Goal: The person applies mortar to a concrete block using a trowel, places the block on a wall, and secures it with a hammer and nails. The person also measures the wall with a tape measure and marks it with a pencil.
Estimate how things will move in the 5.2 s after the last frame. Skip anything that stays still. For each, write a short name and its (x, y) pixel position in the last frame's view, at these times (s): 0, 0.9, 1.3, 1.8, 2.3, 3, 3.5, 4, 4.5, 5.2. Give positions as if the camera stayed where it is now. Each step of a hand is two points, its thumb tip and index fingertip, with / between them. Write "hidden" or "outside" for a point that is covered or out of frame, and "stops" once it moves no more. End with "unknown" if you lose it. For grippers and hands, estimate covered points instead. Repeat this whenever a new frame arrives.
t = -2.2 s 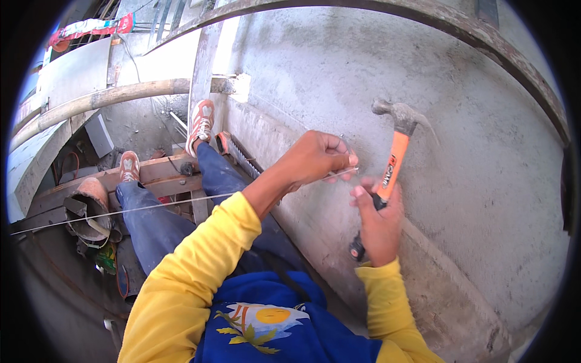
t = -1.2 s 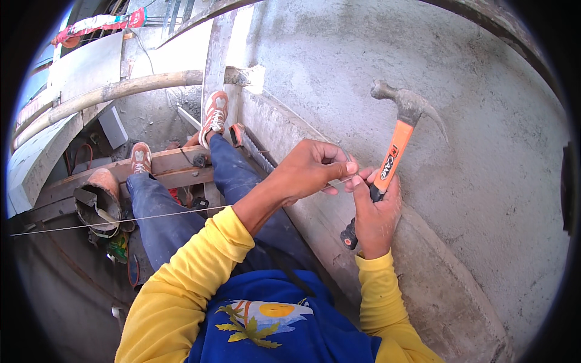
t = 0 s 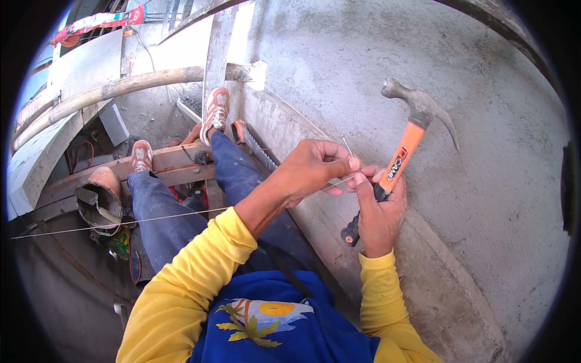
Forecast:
orange-handled claw hammer: (400, 158) (406, 161) (407, 157) (413, 158) (410, 135) (401, 131) (404, 132) (456, 161) (454, 174) (428, 176)
steel nail: (349, 149) (348, 144) (353, 145) (363, 135) (362, 147) (360, 165) (362, 165) (372, 156) (380, 148) (383, 152)
white string line: (172, 216) (175, 217) (173, 217) (176, 196) (177, 192) (183, 191) (188, 191) (195, 201) (196, 203) (200, 205)
left hand: (358, 162)/(355, 170) (358, 152)/(355, 161) (361, 156)/(359, 165) (365, 150)/(358, 154) (371, 162)/(364, 160) (347, 152)/(348, 148) (363, 164)/(362, 159) (375, 160)/(369, 157) stops
right hand: (358, 179)/(373, 177) (362, 180)/(377, 178) (363, 174)/(375, 175) (375, 172)/(386, 175) (384, 157)/(393, 158) (377, 156)/(386, 153) (379, 153)/(389, 153) (430, 188)/(434, 184) (446, 210)/(441, 192) (434, 212)/(435, 184)

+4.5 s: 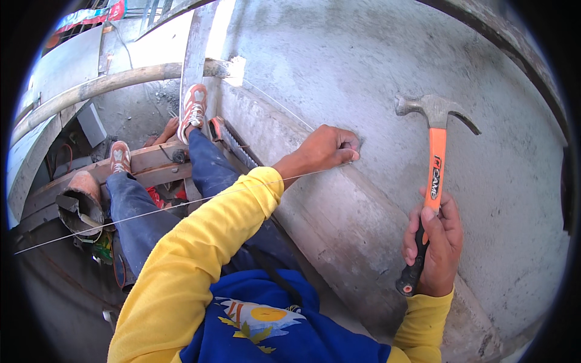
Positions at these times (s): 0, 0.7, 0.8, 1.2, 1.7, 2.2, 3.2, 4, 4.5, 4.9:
orange-handled claw hammer: (437, 172) (410, 174) (409, 171) (412, 153) (436, 132) (423, 150) (442, 129) (436, 136) (398, 150) (331, 87)
white string line: (177, 206) (181, 208) (181, 210) (182, 211) (184, 209) (181, 207) (180, 204) (178, 202) (140, 212) (92, 179)
left hand: (356, 156)/(351, 153) (356, 159)/(351, 155) (357, 160)/(352, 155) (355, 161)/(352, 154) (355, 160)/(353, 154) (356, 161)/(353, 154) (355, 160)/(353, 154) (355, 160)/(354, 154) (356, 154)/(357, 143) (335, 142)/(337, 135)
right hand: (428, 207)/(423, 189) (417, 209)/(416, 181) (419, 208)/(420, 175) (425, 193)/(423, 159) (433, 180)/(435, 145) (431, 184)/(437, 148) (432, 176)/(438, 142) (429, 179)/(435, 145) (414, 183)/(409, 153) (331, 190)/(339, 163)

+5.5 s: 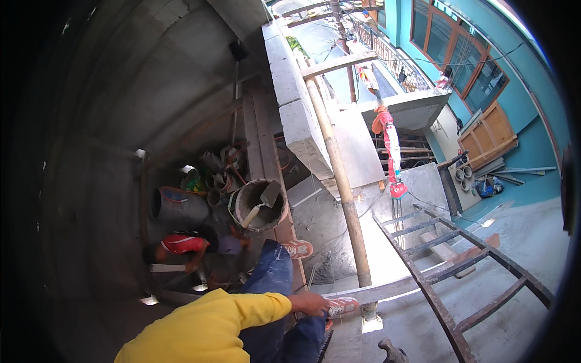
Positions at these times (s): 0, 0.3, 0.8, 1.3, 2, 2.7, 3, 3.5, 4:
orange-handled claw hammer: (393, 352) (381, 347) (295, 321) (299, 322) (281, 311) (288, 311) (288, 297) (282, 290) (295, 257)
bucket of mortar: (260, 205) (260, 205) (260, 205) (260, 205) (260, 205) (260, 205) (260, 205) (260, 204) (219, 173)
wooden-handled trowel: (263, 203) (263, 203) (263, 203) (263, 203) (263, 203) (265, 201) (272, 206) (239, 193) (213, 180)
left hand: (322, 317)/(327, 309) (295, 301)/(296, 292) (276, 267)/(277, 259) (236, 251)/(245, 243) (224, 261)/(230, 255) (253, 221)/(250, 212) (263, 224)/(260, 218) (236, 213)/(238, 210) (215, 201)/(217, 199)
right hand: outside outside (285, 350)/(301, 348) (286, 350)/(297, 356) (275, 319)/(271, 324) (286, 325)/(283, 332) (289, 317)/(288, 323) (285, 314)/(286, 321) (307, 293)/(309, 301)

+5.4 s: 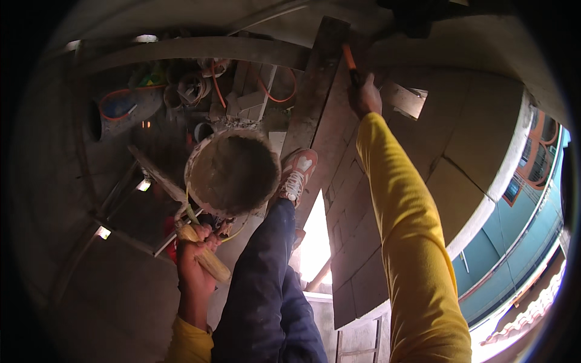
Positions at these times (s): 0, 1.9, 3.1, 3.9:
bucket of mortar: (233, 172) (308, 117) (319, 135) (313, 123)
wooden-handled trowel: (193, 225) (338, 101) (348, 163) (347, 133)
left hand: (200, 247)/(198, 236) (245, 120)/(259, 124) (265, 136)/(289, 134) (259, 140)/(286, 135)
right hand: (351, 86)/(362, 81) (333, 133)/(342, 128) (343, 179)/(353, 186) (343, 155)/(344, 148)

